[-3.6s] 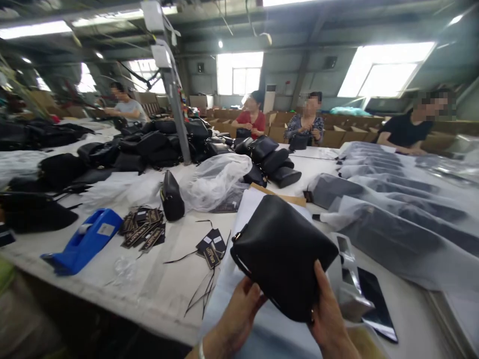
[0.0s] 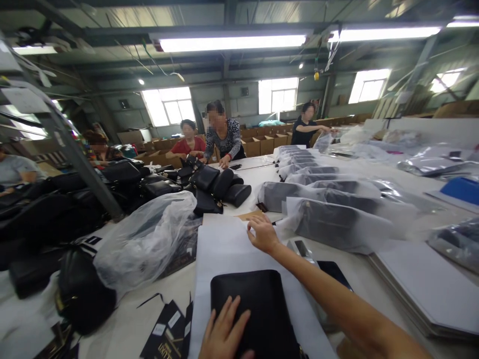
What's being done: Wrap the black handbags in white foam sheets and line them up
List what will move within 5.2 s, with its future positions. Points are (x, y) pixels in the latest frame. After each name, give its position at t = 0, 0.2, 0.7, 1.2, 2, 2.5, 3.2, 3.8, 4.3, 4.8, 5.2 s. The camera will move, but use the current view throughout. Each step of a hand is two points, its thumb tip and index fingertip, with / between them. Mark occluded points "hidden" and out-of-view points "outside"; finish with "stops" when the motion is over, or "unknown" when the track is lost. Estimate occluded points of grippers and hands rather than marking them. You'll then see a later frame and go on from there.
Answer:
white foam sheet: (243, 264) (241, 261) (246, 288) (252, 320) (251, 340) (249, 348) (250, 343) (249, 347) (250, 346) (251, 347) (247, 327)
left hand: (239, 337)/(250, 313) (220, 273)/(223, 247) (239, 318)/(242, 325) outside outside outside outside outside outside outside outside
right hand: (249, 232)/(248, 231) (255, 249)/(251, 249) (280, 302)/(262, 290) (303, 351)/(286, 350) outside outside outside outside outside outside outside

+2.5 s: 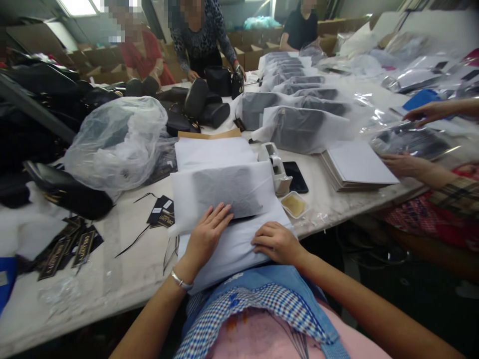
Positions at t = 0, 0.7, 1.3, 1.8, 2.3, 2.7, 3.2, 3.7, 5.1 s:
white foam sheet: (225, 207) (226, 204) (225, 205) (225, 206) (223, 202) (221, 192) (222, 192) (220, 190) (223, 195)
left hand: (221, 227)/(234, 216) (225, 225)/(232, 216) (225, 224)/(233, 216) (227, 225)/(233, 216) (227, 227)/(231, 208) (221, 219)/(226, 220) (211, 219)/(217, 221) (204, 210)/(210, 209) (227, 217)/(231, 200)
right hand: (253, 248)/(252, 244) (278, 227)/(282, 205) (269, 259)/(262, 242) (254, 253)/(252, 233) (258, 227)/(251, 224) (248, 206)/(243, 198) (248, 206)/(243, 208) (251, 198)/(243, 201) (285, 170)/(283, 176)

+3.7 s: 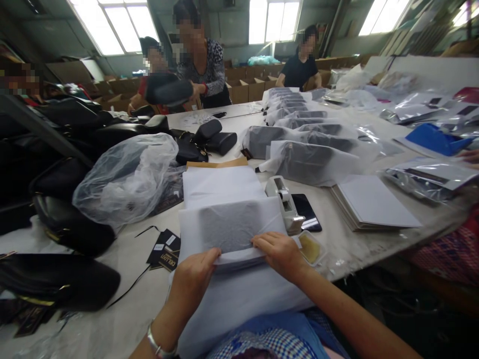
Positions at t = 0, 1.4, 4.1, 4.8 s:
left hand: (212, 258)/(219, 256) (236, 263)/(241, 244) (226, 258)/(240, 243) (232, 262)/(238, 241)
right hand: (263, 244)/(254, 247) (297, 210)/(294, 214) (303, 217)/(300, 216) (302, 235)/(298, 234)

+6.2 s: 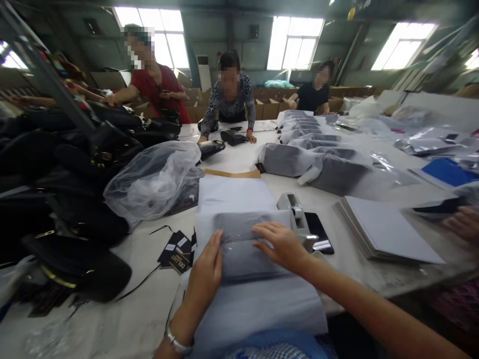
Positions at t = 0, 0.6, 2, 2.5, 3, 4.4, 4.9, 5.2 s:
black leather handbag: (245, 245) (245, 245) (291, 167) (299, 171) stops
black leather handbag: (86, 221) (86, 221) (86, 221) (86, 221) (80, 272) (247, 246) stops
white foam sheet: (244, 246) (248, 238) (290, 168) (301, 171) stops
left hand: (221, 251)/(224, 231) (230, 247)/(229, 226) (241, 210)/(240, 197) (145, 227)/(144, 213) (30, 275)/(0, 269) (194, 260)/(186, 245) (172, 266)/(164, 259) (197, 228)/(197, 212)
right hand: (255, 242)/(252, 230) (267, 263)/(249, 235) (309, 165)/(313, 156) unknown

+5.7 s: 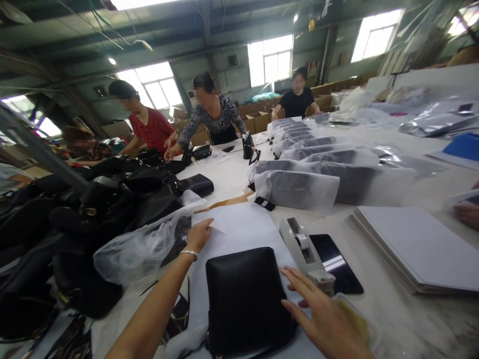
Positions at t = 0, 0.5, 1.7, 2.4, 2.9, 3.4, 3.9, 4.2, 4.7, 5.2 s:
white foam sheet: (239, 244) (232, 234) (244, 300) (248, 304) (247, 296) (245, 303) (244, 298) stops
left hand: (215, 223)/(214, 219) (203, 246)/(206, 242) outside/(240, 327) (240, 354)/(250, 334) (237, 337)/(249, 320) (238, 337)/(249, 320) (239, 338)/(250, 321) (239, 339)/(249, 321) (239, 339)/(248, 322) (242, 343)/(248, 321)
right hand: (286, 299)/(280, 269) (269, 237)/(254, 216) (276, 329)/(259, 324) (283, 341)/(268, 327) (337, 327)/(327, 303) (350, 344)/(346, 326) outside outside outside outside

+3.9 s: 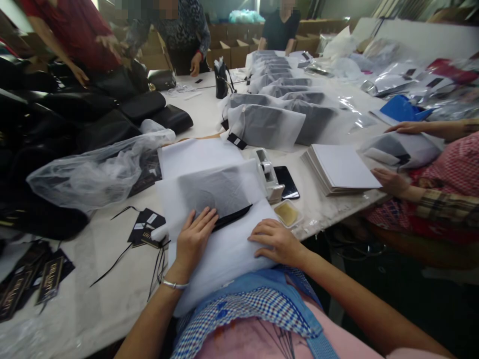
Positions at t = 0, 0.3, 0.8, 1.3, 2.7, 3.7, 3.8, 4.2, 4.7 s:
white foam sheet: (216, 211) (215, 214) (216, 213) (215, 211) (209, 195) stops
left hand: (211, 227)/(220, 216) (212, 227)/(220, 216) (212, 227)/(219, 217) (214, 227)/(219, 216) (195, 212)/(200, 215) (212, 212)/(220, 200) stops
right hand: (254, 255)/(249, 240) (250, 248)/(250, 245) (246, 261)/(244, 251) (244, 242)/(243, 244) (239, 199)/(230, 202) (250, 175)/(247, 168) (265, 173)/(265, 168) (272, 178)/(271, 182) (281, 193)/(278, 197)

